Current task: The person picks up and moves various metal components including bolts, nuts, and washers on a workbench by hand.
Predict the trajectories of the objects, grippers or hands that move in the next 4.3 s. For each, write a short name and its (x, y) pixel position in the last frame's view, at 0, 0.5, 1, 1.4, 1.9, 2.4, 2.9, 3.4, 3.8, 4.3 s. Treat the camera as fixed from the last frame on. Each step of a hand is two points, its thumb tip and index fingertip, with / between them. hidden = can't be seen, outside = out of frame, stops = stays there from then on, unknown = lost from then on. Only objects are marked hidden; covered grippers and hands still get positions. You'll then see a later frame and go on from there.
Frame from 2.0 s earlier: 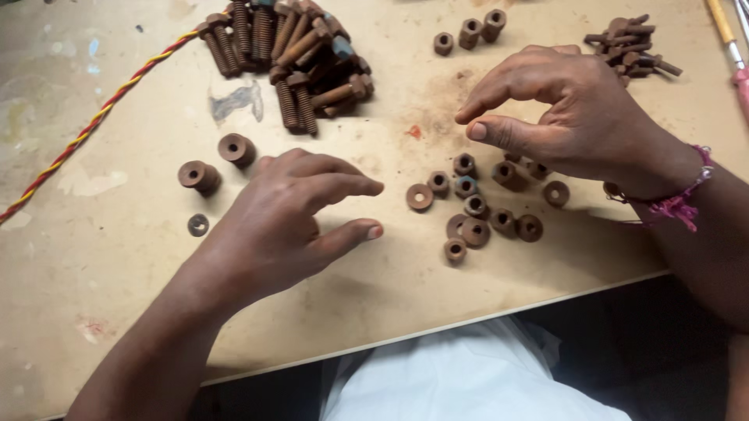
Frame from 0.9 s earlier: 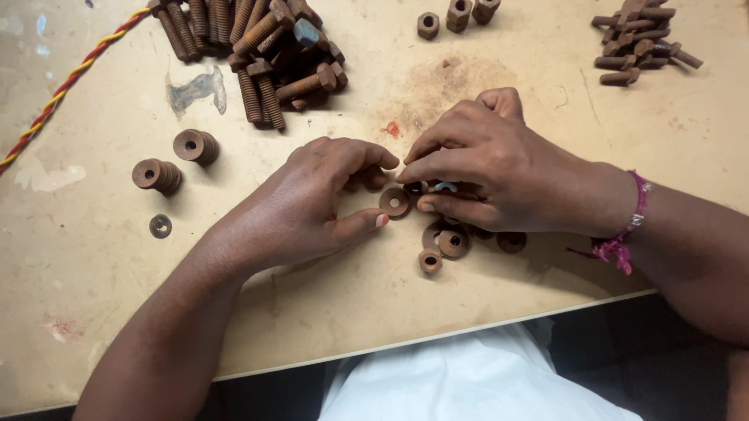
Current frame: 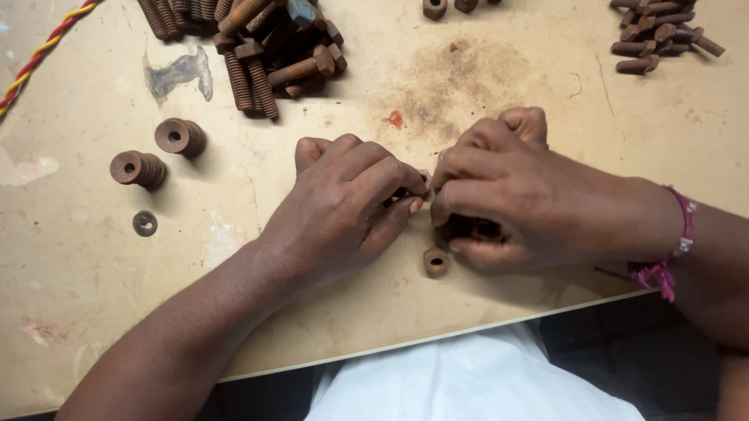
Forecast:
large rusty washer: (467, 178) (485, 145) (469, 140) (520, 42) (508, 25) (474, 44) (474, 50) (473, 43) (479, 31) (476, 35)
left hand: (409, 209)/(411, 189) (420, 198)/(413, 183) (413, 192)/(407, 177) (416, 171)/(411, 157) (467, 87)/(463, 69) (461, 64)/(474, 13) (459, 65)/(460, 45) (459, 57)/(457, 34) (469, 52)/(459, 44) (483, 67)/(470, 15)
right hand: (459, 253)/(451, 216) (507, 152)/(498, 126) (491, 145)/(479, 120) (541, 51)/(537, 21) (539, 26)/(546, 16) (498, 77)/(498, 39) (489, 80)/(487, 26) (492, 70)/(490, 27) (497, 44)/(483, 34) (505, 27)/(489, 3)

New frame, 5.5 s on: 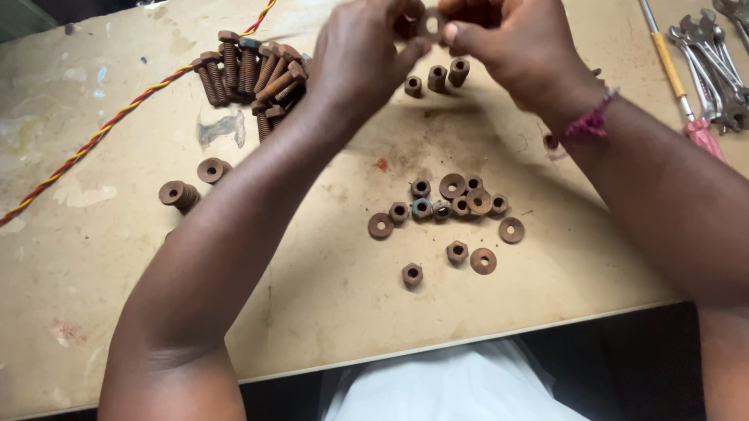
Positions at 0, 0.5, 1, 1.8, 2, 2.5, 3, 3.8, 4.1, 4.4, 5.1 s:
large rusty washer: (432, 25) outside (394, 4) (394, 13) (393, 11) hidden hidden hidden hidden hidden hidden
rusty flat washer: (452, 186) (452, 186) (452, 186) (452, 186) (452, 186) (452, 186) (452, 186) (452, 186) (452, 186) (454, 208) (478, 183)
left hand: (425, 40)/(413, 15) (394, 3)/outside (395, 18)/outside (395, 36)/(381, 9) unknown
right hand: (445, 33)/(444, 13) outside (404, 5)/outside (403, 27)/(401, 1) (409, 25)/(410, 4) (478, 118)/(474, 103) (500, 199)/(489, 186) (519, 208)/(505, 196) (503, 206)/(494, 193) (483, 221)/(477, 204) (506, 188)/(503, 176)

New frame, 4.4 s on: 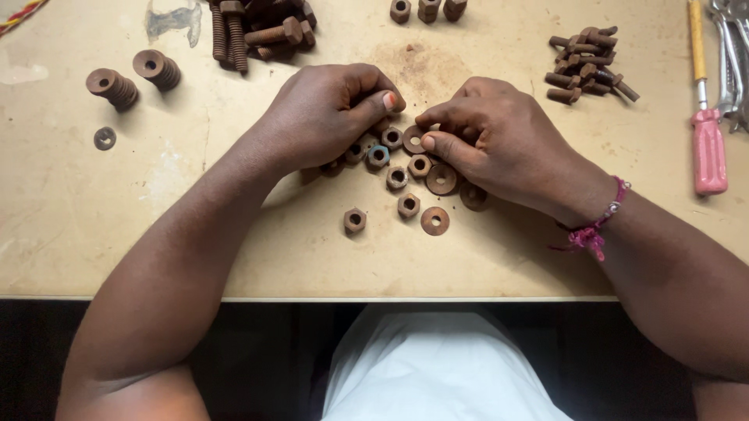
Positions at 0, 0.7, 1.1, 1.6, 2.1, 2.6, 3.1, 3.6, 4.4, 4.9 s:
rusty flat washer: (415, 140) (439, 110) (437, 145) (424, 155) (425, 150) (425, 143) stops
blue-faced hex nut: (378, 156) (378, 156) (378, 156) (390, 175) (385, 177) (395, 96) (418, 105) (431, 103) (428, 92) (424, 80)
rusty hex nut: (391, 138) (391, 138) (391, 138) (391, 138) (405, 169) (398, 166) stops
left hand: (392, 99)/(394, 103) (392, 101)/(394, 98) (379, 138)/(394, 126) (373, 176)/(379, 133) (366, 191)/(371, 159) (392, 110)/(385, 72) (419, 109)/(403, 55) (416, 108)/(401, 60) (416, 97)/(403, 43) (417, 89)/(412, 60)
right hand: (424, 143)/(423, 125) (448, 104)/(449, 91) (452, 139)/(450, 130) (421, 167)/(422, 142) (418, 179)/(408, 162) (433, 120)/(423, 102) (430, 106)/(431, 84) (444, 109)/(446, 70) (439, 105)/(429, 65) (434, 93)/(436, 63)

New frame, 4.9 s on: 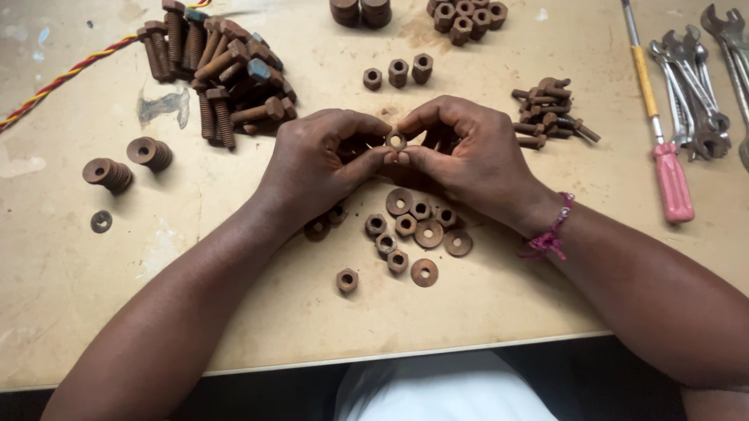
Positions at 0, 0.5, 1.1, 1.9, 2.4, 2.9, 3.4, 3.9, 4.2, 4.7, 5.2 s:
blue-faced hex nut: (396, 141) (390, 118) (385, 97) (380, 95) stops
rusty hex nut: (336, 214) (336, 214) (336, 214) (336, 214) (335, 208) (370, 173) (399, 151) (399, 162) (400, 161) (404, 147) (407, 149)
left hand: (389, 154)/(382, 129) (376, 124)/(366, 116) (373, 126)/(373, 105) (338, 160)/(349, 144) (327, 211)/(338, 184) (372, 164)/(366, 160) (396, 153)/(395, 145) (396, 171)/(390, 134) (397, 169)/(387, 137) (396, 152)/(401, 132) (404, 165)/(402, 133)
right hand: (403, 156)/(403, 131) (410, 143)/(410, 134) (414, 136)/(398, 112) (420, 157)/(411, 143) (409, 184)/(406, 168) (411, 167)/(404, 160) (417, 152)/(411, 137) (413, 168)/(403, 134) (414, 171)/(404, 142) (415, 151)/(411, 141) (423, 137)/(413, 144)

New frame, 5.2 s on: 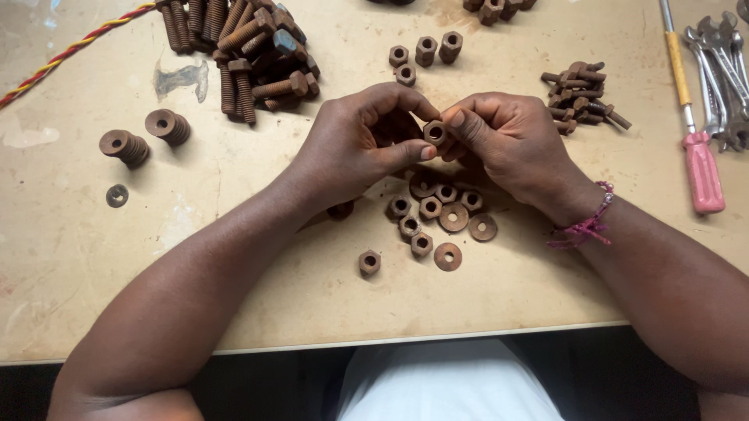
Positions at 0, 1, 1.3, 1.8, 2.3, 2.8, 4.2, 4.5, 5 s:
rusty hex nut: (435, 132) (430, 122) (428, 117) (429, 110) (423, 86) (413, 66) stops
left hand: (430, 150)/(429, 116) (427, 140)/(416, 109) (422, 135)/(415, 102) (423, 127)/(417, 102) (407, 106)/(411, 74) (392, 99)/(400, 56) (390, 102)/(398, 65) (382, 103)/(396, 68) (385, 107)/(399, 69)
right hand: (450, 121)/(438, 129) (442, 133)/(432, 108) (443, 130)/(434, 102) (442, 122)/(437, 100) (444, 107)/(433, 77) (433, 93)/(420, 50) (435, 103)/(426, 51) (439, 108)/(429, 77) (440, 108)/(429, 73)

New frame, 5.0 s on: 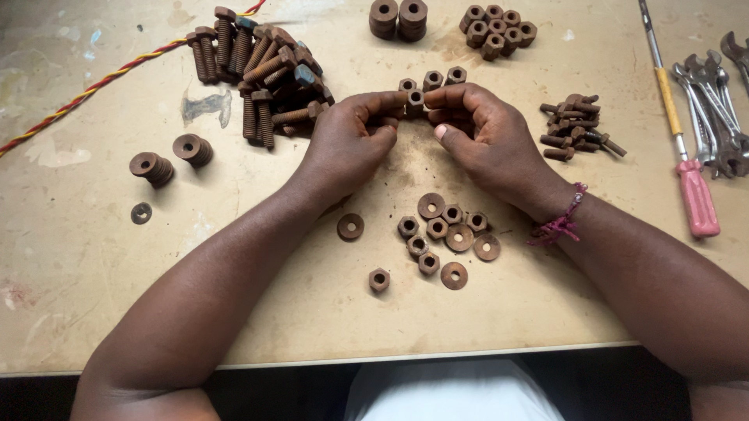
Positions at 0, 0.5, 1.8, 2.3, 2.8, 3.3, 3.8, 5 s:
rusty hex nut: (453, 214) (453, 214) (449, 212) (435, 195) (436, 156) (430, 156) (431, 154) (441, 132)
left hand: (389, 131)/(402, 98) (396, 136)/(398, 125) (411, 200)/(413, 188) (417, 189)/(417, 180) (422, 163)/(423, 143) (415, 161)/(420, 143) (419, 164)/(415, 147) (427, 179)/(429, 142)
right hand: (440, 132)/(430, 101) (469, 152)/(459, 147) (453, 224)/(444, 198) (447, 203)/(430, 177) (450, 147)/(436, 147) (443, 165)/(441, 140) (443, 165)/(441, 141) (453, 154)/(458, 145)

